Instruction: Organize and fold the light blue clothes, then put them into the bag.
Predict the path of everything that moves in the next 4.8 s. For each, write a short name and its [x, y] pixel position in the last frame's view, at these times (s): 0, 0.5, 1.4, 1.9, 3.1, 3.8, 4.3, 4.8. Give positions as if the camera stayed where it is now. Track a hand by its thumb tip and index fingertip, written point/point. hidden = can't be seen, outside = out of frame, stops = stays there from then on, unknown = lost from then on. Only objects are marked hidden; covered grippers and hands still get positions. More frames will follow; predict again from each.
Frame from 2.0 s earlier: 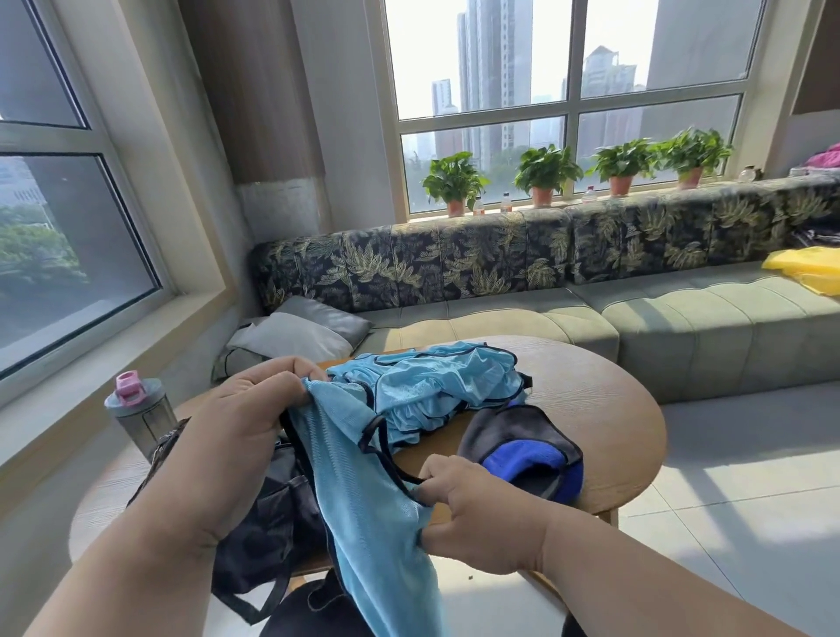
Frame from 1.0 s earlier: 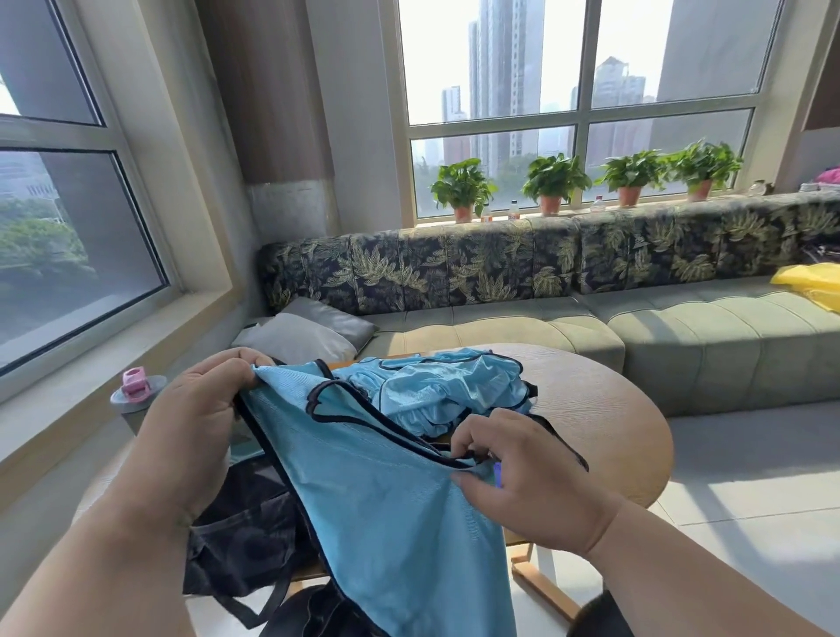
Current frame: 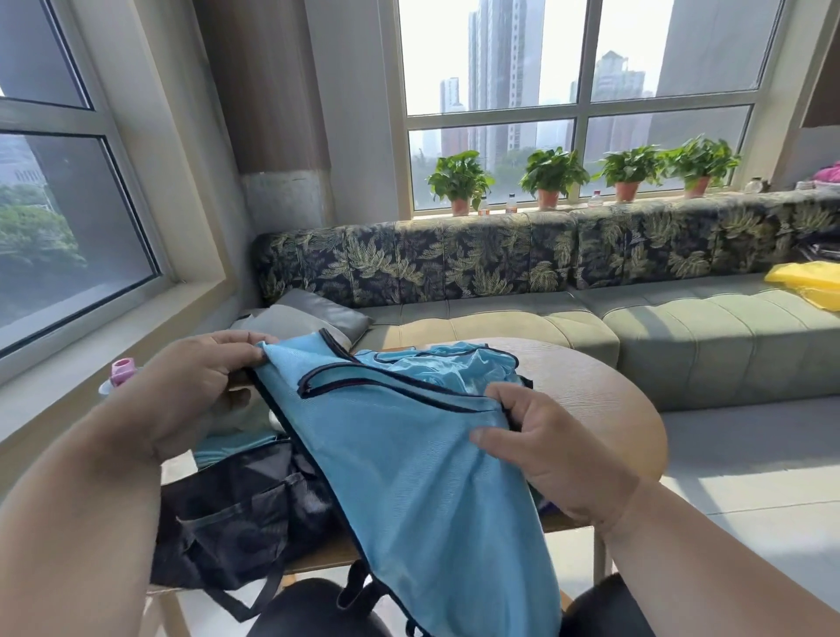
light blue vest with black trim: [420, 473] [457, 495] [473, 483] [475, 490] [467, 485] [452, 515] [464, 496] [483, 482]
left hand: [264, 351]/[283, 348] [401, 459]/[464, 488] [390, 495]/[425, 482] [416, 544]/[429, 507] [417, 464]/[407, 494] [388, 461]/[395, 460] [387, 436]/[365, 440] [406, 439]/[400, 398]
right hand: [470, 437]/[469, 435] [464, 405]/[441, 383] [514, 385]/[492, 383] [507, 387]/[488, 380] [526, 372]/[524, 359] [481, 441]/[464, 442] [509, 401]/[516, 391] [512, 371]/[501, 370]

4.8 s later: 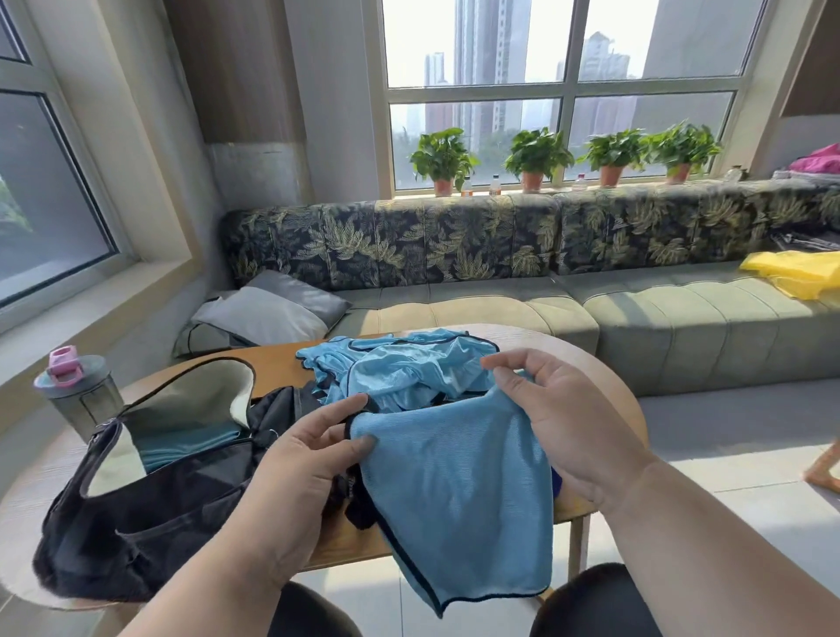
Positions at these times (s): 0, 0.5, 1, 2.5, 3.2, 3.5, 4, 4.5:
light blue vest with black trim: [459, 493] [459, 486] [423, 518] [421, 332] [433, 506] [436, 486] [435, 311] [437, 483]
left hand: [375, 444]/[369, 398] [370, 451]/[379, 406] [336, 448]/[354, 431] [330, 313]/[336, 300] [352, 549]/[363, 548] [354, 470]/[361, 472] [343, 266]/[345, 264] [352, 500]/[363, 495]
right hand: [494, 368]/[482, 367] [484, 374]/[486, 371] [486, 461]/[461, 398] [495, 307]/[507, 311] [509, 523]/[513, 520] [512, 440]/[515, 448] [501, 248]/[505, 260] [507, 480]/[510, 489]

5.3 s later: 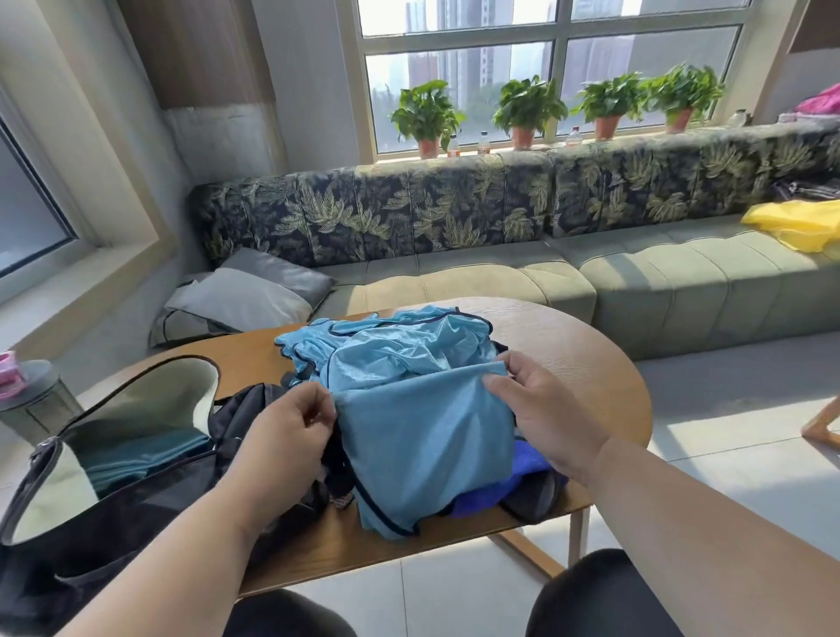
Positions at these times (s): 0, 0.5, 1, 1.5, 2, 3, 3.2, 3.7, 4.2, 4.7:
light blue vest with black trim: [423, 440] [415, 360] [385, 324] [431, 467] [445, 502] [440, 490] [446, 489] [433, 464] [442, 416] [401, 435]
left hand: [325, 418]/[334, 420] [326, 400]/[287, 331] [315, 365]/[291, 309] [368, 530]/[357, 493] [365, 561]/[351, 537] [375, 475]/[353, 427] [401, 503]/[401, 450] [402, 536]/[383, 457] [438, 489]/[409, 438] [399, 494]/[368, 440]
right hand: [479, 378]/[478, 383] [449, 250]/[447, 258] [446, 261]/[444, 268] [496, 426]/[488, 425] [508, 437]/[496, 440] [485, 451]/[497, 423] [484, 467]/[500, 454] [454, 422]/[453, 383] [432, 331]/[411, 331] [439, 373]/[380, 367]

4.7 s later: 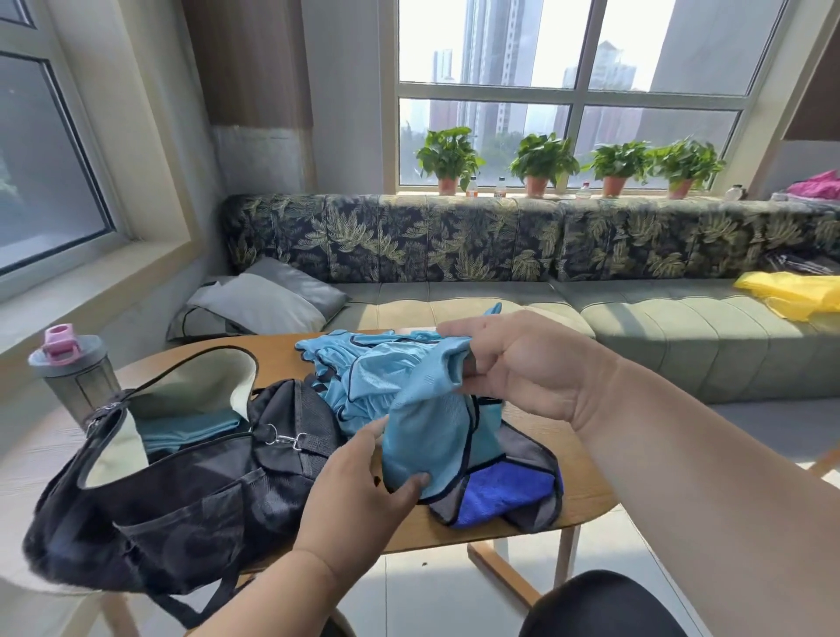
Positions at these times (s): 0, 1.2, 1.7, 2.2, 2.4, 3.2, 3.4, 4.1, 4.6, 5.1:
light blue vest with black trim: [436, 423] [427, 482] [419, 490] [403, 503] [401, 510] [367, 508] [321, 491] [174, 440] [154, 386] [235, 384]
black duffel bag: [186, 479] [186, 479] [186, 479] [186, 479] [186, 479] [186, 479] [186, 479] [186, 479] [189, 476] [218, 446]
left hand: [425, 476]/[402, 428] [394, 556]/[401, 541] [404, 504]/[396, 521] [400, 515]/[398, 516] [379, 507]/[397, 511] [342, 484]/[350, 477] [285, 469]/[299, 459] [127, 431]/[163, 427] [114, 370]/[128, 377] [221, 377]/[241, 382]
right hand: [475, 372]/[431, 360] [424, 407]/[441, 414] [411, 420]/[423, 424] [414, 514]/[408, 507] [412, 528]/[407, 517] [391, 493]/[403, 483] [355, 472]/[354, 465] [272, 394]/[266, 408] [242, 414]/[263, 412] [281, 372]/[295, 369]

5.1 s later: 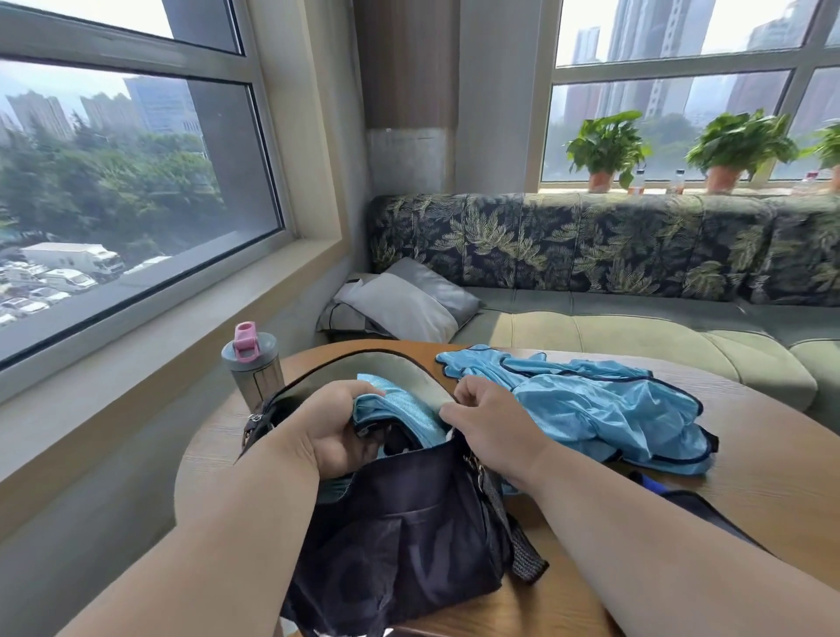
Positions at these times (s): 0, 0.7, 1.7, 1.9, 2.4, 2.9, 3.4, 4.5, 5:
light blue vest with black trim: [396, 414] [412, 439] [441, 445] [442, 449] [448, 453] [468, 444] [455, 450] [431, 466] [461, 480]
black duffel bag: [391, 506] [390, 503] [410, 503] [406, 506] [408, 510] [414, 505] [409, 501] [411, 532] [418, 544]
left hand: [383, 403]/[402, 412] [405, 454]/[418, 463] [419, 445]/[413, 435] [424, 457]/[398, 444] [416, 461]/[415, 451] [471, 459]/[483, 437] [473, 473]/[470, 439] [427, 484]/[411, 483] [410, 456]/[412, 461]
right hand: [447, 410]/[465, 411] [452, 422]/[477, 423] [491, 420]/[509, 418] [495, 422]/[512, 422] [503, 426]/[520, 426] [498, 417]/[521, 425] [497, 424]/[521, 432] [497, 450]/[516, 460] [582, 515]/[595, 527]

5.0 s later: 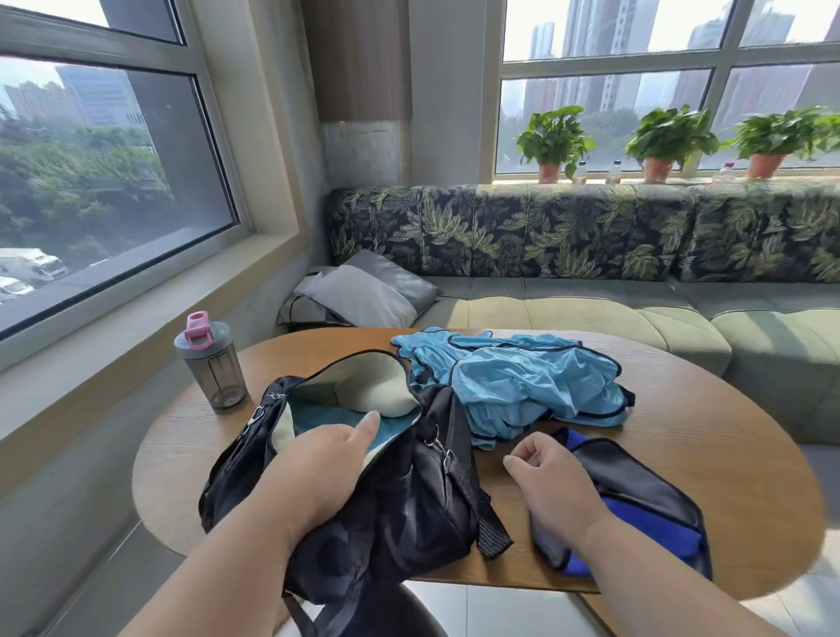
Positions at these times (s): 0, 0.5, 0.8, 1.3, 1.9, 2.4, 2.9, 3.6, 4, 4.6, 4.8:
light blue vest with black trim: [528, 381] [528, 381] [528, 381] [528, 381] [531, 381] [542, 380] [550, 399] [507, 422] [494, 438] [491, 472] [499, 471]
black duffel bag: [357, 489] [358, 479] [354, 483] [297, 469] [282, 468] stops
gray and royal blue towel: [627, 506] [627, 506] [635, 501] [651, 491] stops
left hand: [349, 416]/[354, 423] [469, 427]/[461, 444] [519, 534]/[499, 513] [459, 488]/[428, 487] [482, 434]/[477, 413] [483, 413]/[492, 403] [471, 443]/[488, 430] [393, 513]/[421, 504] [350, 523]/[367, 517] [479, 528]/[495, 478] [481, 509]/[490, 471]
right hand: [506, 460]/[516, 468] [555, 509]/[558, 494] [568, 503]/[570, 487] [589, 489]/[593, 484] [590, 480]/[598, 487] [588, 481]/[598, 486] [568, 488]/[606, 448] [505, 474]/[509, 482] [519, 476]/[512, 484] [494, 547]/[505, 556] [499, 579]/[517, 579]

